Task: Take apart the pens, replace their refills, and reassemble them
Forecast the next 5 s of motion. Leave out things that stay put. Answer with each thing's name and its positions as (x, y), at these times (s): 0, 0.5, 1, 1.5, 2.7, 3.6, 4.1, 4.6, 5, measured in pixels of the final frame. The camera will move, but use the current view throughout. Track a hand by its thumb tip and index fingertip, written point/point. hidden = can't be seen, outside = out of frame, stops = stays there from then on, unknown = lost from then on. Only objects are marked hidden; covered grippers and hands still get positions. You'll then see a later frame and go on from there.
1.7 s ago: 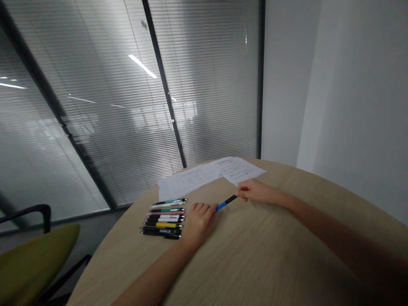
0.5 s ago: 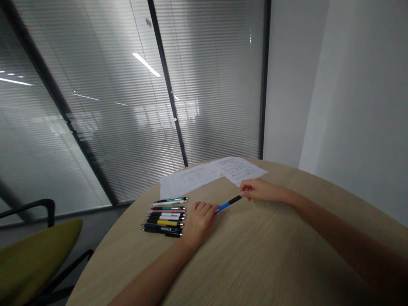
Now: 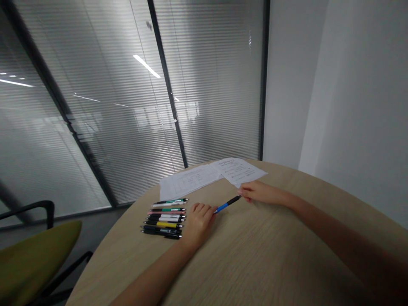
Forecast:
blue pen with black grip: (225, 206) (227, 208) (247, 226) (257, 193) (272, 195) stops
left hand: (215, 213)/(218, 210) (216, 215)/(219, 211) (227, 225)/(231, 220) (229, 232)/(227, 208) unknown
right hand: (240, 193)/(247, 201) (241, 198)/(249, 206) (227, 233)/(225, 234) (246, 188)/(245, 185) (265, 166)/(275, 183) (268, 164)/(277, 181) (267, 163)/(276, 182) (263, 166)/(274, 185) (264, 168)/(274, 183)

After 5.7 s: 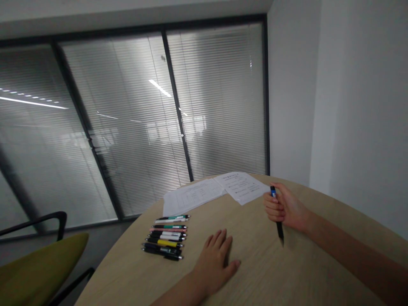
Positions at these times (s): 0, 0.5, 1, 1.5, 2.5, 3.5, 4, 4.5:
blue pen with black grip: (277, 214) (292, 202) (306, 198) (289, 189) (295, 192) (297, 195) stops
right hand: (267, 184)/(278, 202) (279, 193)/(281, 191) (302, 199)/(290, 188) (291, 190)/(286, 191) (295, 193)/(292, 193) (223, 218)/(219, 217) (172, 261)/(175, 248) (187, 242)/(187, 242)

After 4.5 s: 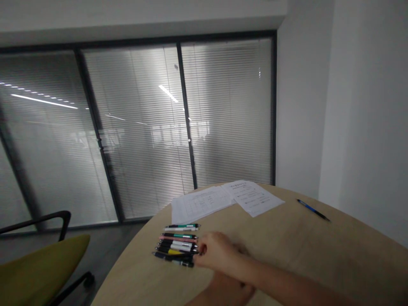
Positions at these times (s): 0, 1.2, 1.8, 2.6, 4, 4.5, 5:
black pen with silver tip: (178, 257) (248, 253) (245, 254) (227, 270) (219, 259) (216, 252) (216, 251)
left hand: (253, 283)/(251, 260) (260, 271)/(258, 269) (239, 240)/(244, 245) (229, 223)/(224, 246) (215, 219)/(207, 234) (209, 215)/(202, 230) (208, 216)/(201, 230)
right hand: (201, 253)/(201, 253) (247, 253)/(243, 256) (272, 242)/(265, 242) (270, 247)/(267, 252) (268, 264)/(259, 247) stops

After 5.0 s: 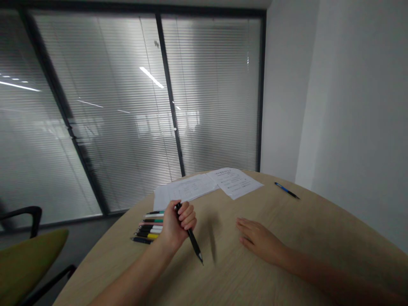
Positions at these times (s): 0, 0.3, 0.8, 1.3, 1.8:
black pen with silver tip: (189, 232) (194, 230) (218, 227) (222, 226) (221, 229)
left hand: (184, 201)/(176, 215) (183, 195)/(183, 213) (216, 221)/(209, 213) (216, 227)/(210, 229) (215, 228)/(211, 229)
right hand: (242, 240)/(236, 226) (240, 240)/(233, 233) (237, 246)/(236, 247) (243, 226)/(241, 225) (244, 228)/(244, 232)

